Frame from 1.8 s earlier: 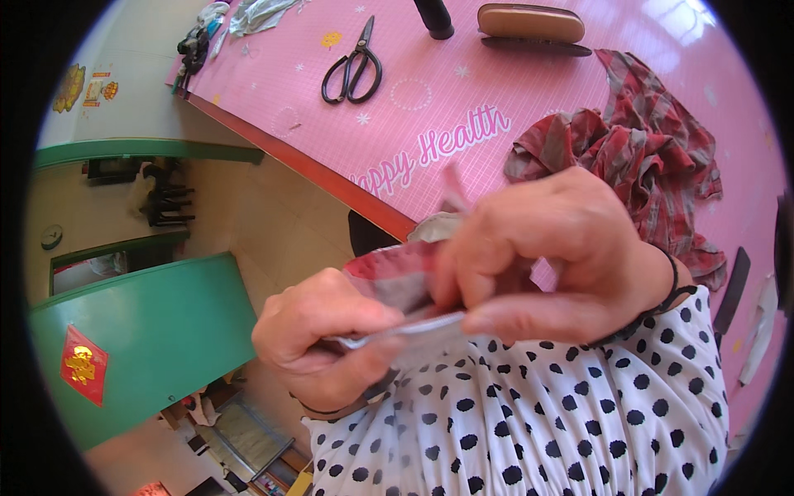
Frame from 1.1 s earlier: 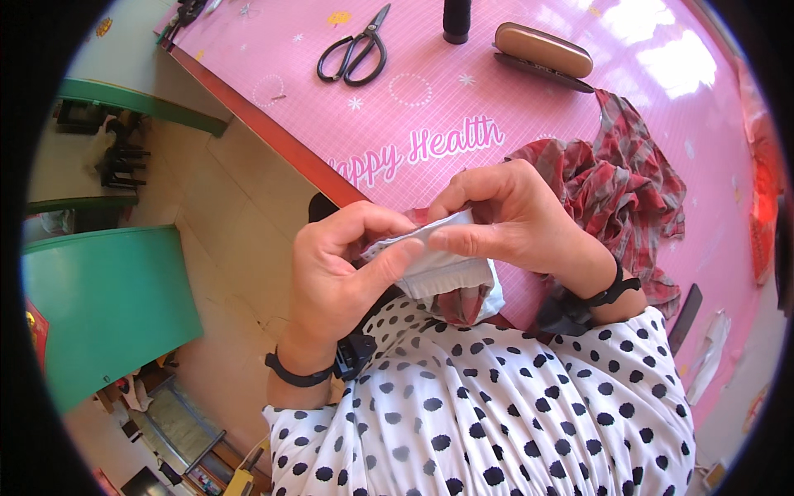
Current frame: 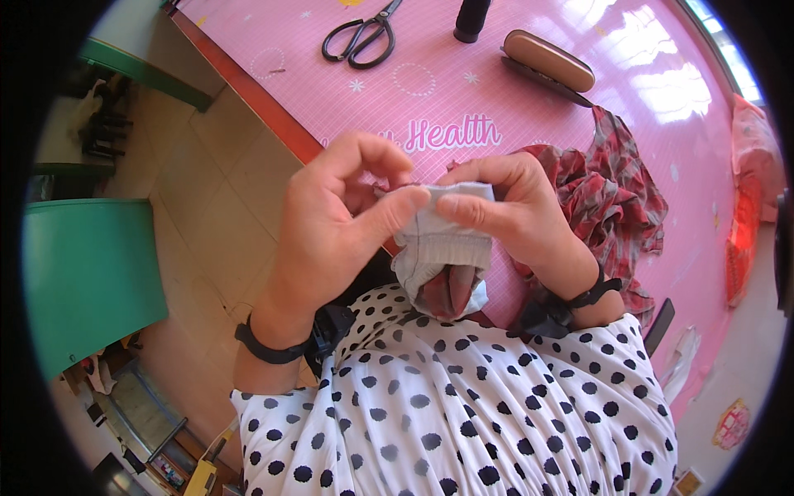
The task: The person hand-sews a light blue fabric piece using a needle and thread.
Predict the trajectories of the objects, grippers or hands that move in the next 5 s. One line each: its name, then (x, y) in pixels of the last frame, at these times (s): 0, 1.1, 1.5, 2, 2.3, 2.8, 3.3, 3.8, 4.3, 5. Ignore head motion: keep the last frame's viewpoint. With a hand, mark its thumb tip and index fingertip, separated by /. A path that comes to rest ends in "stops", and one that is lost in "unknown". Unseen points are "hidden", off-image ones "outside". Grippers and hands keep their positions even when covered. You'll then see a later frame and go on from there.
light blue fabric piece with red plaid lining: (444, 248) (456, 197) (458, 198) (480, 177) (483, 179) (483, 185) (459, 214) (464, 211) (478, 199) (486, 192)
sewing needle with black thread: (413, 205) (260, 222) (253, 194) (272, 222) (239, 220) (178, 231) (130, 216) (412, 206) (288, 207) (210, 262)
left hand: (417, 188)/(402, 165) (230, 199)/(258, 196) (250, 183)/(261, 188) (263, 232)/(270, 224) (230, 231)/(240, 229) (164, 221)/(166, 223) (121, 239)/(122, 228) (410, 222)/(416, 177) (270, 234)/(265, 239) (201, 261)/(207, 264)
right hand: (441, 210)/(432, 201) (476, 138)/(463, 134) (482, 136)/(469, 132) (526, 110)/(506, 104) (527, 111)/(507, 104) (503, 127)/(486, 123) (477, 165)/(467, 151) (492, 159)/(478, 148) (508, 143)/(488, 135) (512, 131)/(487, 127)

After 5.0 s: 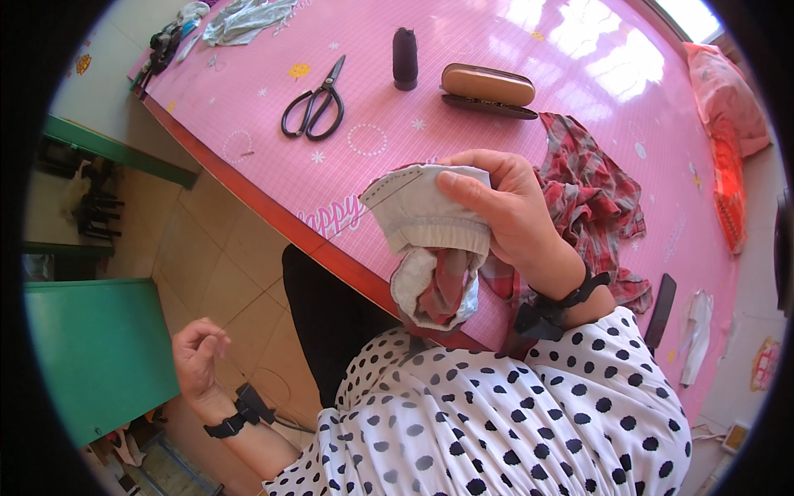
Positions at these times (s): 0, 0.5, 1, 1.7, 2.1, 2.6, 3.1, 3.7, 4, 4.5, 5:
light blue fabric piece with red plaid lining: (434, 238) (434, 244) (425, 291) (419, 279) (420, 280) (421, 282) (420, 296) (418, 290) (418, 286) (430, 284) (432, 281)
sewing needle with black thread: (221, 335) (160, 326) (390, 268) (387, 235) (388, 235) (389, 235) (378, 267) (388, 248) (384, 255) (388, 263) (389, 261)
left hand: (213, 335)/(219, 336) (141, 341)/(149, 345) (380, 286)/(372, 284) (364, 264)/(373, 243) (364, 261)/(376, 239) (363, 262)/(376, 240) (366, 281)/(383, 244) (378, 260)/(386, 241) (380, 262)/(387, 249) (383, 275)/(396, 255) (381, 273)/(399, 252)
right hand: (443, 179)/(425, 179) (437, 189)/(422, 187) (418, 264)/(407, 250) (414, 241)/(401, 228) (416, 242)/(398, 231) (416, 244)/(399, 232) (415, 263)/(400, 252) (413, 254)/(406, 238) (416, 246)/(411, 234) (421, 251)/(412, 241) (420, 247)/(412, 242)

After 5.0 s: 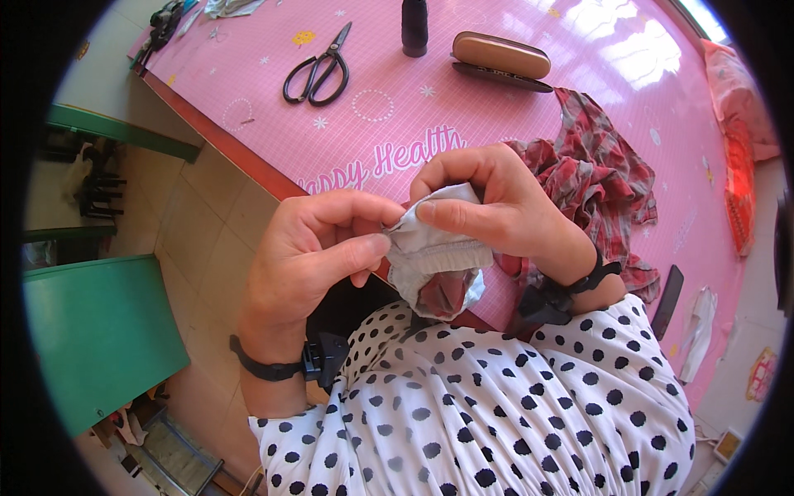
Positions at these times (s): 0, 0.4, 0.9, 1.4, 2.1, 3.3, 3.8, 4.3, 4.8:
sewing needle with black thread: (391, 229) (392, 231) (391, 225) (392, 205) (388, 205) (400, 197) (389, 209) (392, 216) (395, 215)
left hand: (381, 243)/(401, 220) (380, 243)/(398, 221) (384, 234)/(397, 219) (384, 216)/(397, 201) (377, 218)/(392, 201) (389, 207)/(398, 193) (383, 221)/(400, 201) stops
right hand: (424, 215)/(416, 210) (421, 220)/(411, 216) (420, 215)/(414, 212) (422, 204)/(421, 190) (425, 194)/(425, 179) (421, 203)/(421, 187) (428, 202)/(420, 187) (429, 208)/(419, 198) (425, 211)/(415, 198)

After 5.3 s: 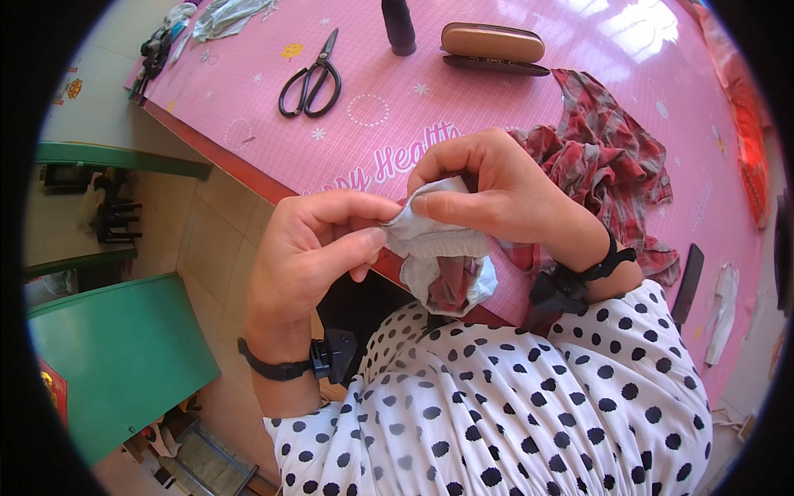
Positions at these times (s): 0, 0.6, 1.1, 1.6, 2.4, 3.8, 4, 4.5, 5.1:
sewing needle with black thread: (386, 224) (384, 224) (383, 218) (396, 204) (391, 222) (388, 199) (386, 201) (389, 206) (394, 220)
left hand: (378, 236)/(398, 214) (376, 235)/(395, 214) (379, 230)/(394, 211) (390, 211)/(400, 198) (384, 232)/(401, 211) (385, 208)/(397, 191) (384, 209)/(395, 192) (384, 217)/(398, 199) (389, 228)/(402, 209)
right hand: (424, 207)/(414, 200) (420, 207)/(410, 198) (419, 206)/(419, 197) (419, 208)/(419, 197) (427, 208)/(416, 200) (422, 197)/(423, 186) (425, 195)/(425, 181) (423, 195)/(419, 182) (420, 207)/(415, 203)

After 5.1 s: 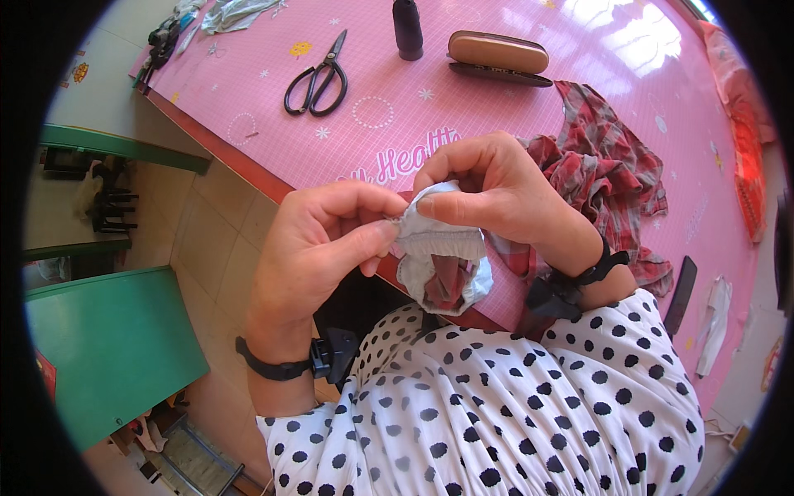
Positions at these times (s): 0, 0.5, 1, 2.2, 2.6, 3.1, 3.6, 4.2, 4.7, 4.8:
light blue fabric piece with red plaid lining: (440, 244) (440, 246) (435, 242) (441, 246) (438, 238) (403, 219) (434, 232) (425, 249) (429, 231) (428, 227)
sewing needle with black thread: (397, 219) (397, 219) (397, 203) (398, 224) (393, 188) (378, 217) (203, 488) (419, 254) (430, 233) (428, 216)
left hand: (392, 227)/(406, 209) (390, 228)/(402, 212) (390, 214)/(402, 199) (394, 234)/(403, 215) (382, 197)/(354, 185) (434, 275)/(455, 280) outside (364, 222)/(375, 202) (375, 212)/(377, 205) (375, 215)/(369, 201)
right hand: (424, 208)/(418, 204) (420, 208)/(410, 206) (425, 198)/(436, 186) (425, 213)/(414, 212) (425, 191)/(404, 199) (409, 203)/(394, 200) (425, 176)/(412, 180) (428, 202)/(413, 204) (418, 186)/(409, 186) (420, 188)/(413, 186)

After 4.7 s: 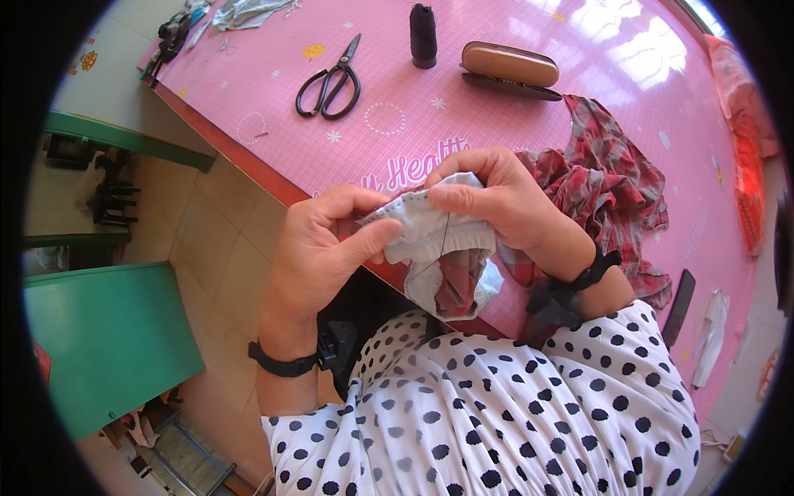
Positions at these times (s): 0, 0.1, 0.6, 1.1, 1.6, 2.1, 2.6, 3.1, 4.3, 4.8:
light blue fabric piece with red plaid lining: (442, 239) (441, 235) (443, 266) (427, 265) (397, 272) (388, 277) (382, 282) (399, 303) (404, 293) (413, 280)
sewing needle with black thread: (443, 242) (441, 225) hidden hidden hidden hidden hidden hidden hidden hidden
left hand: (390, 219)/(391, 211) (388, 221)/(384, 207) (414, 250)/(409, 202) (384, 254)/(374, 239) (361, 262)/(356, 246) (356, 281)/(344, 258) (354, 288)/(346, 263) (382, 323)/(379, 305) (392, 279)/(385, 261) (385, 270)/(380, 262)
right hand: (434, 195)/(423, 195) (435, 198)/(427, 195) (429, 234)/(429, 214) (426, 245)/(426, 228) (411, 236)/(398, 216) (416, 247)/(411, 234) (416, 274)/(416, 253) (422, 297)/(390, 252) (411, 279)/(402, 252) (416, 270)/(405, 245)

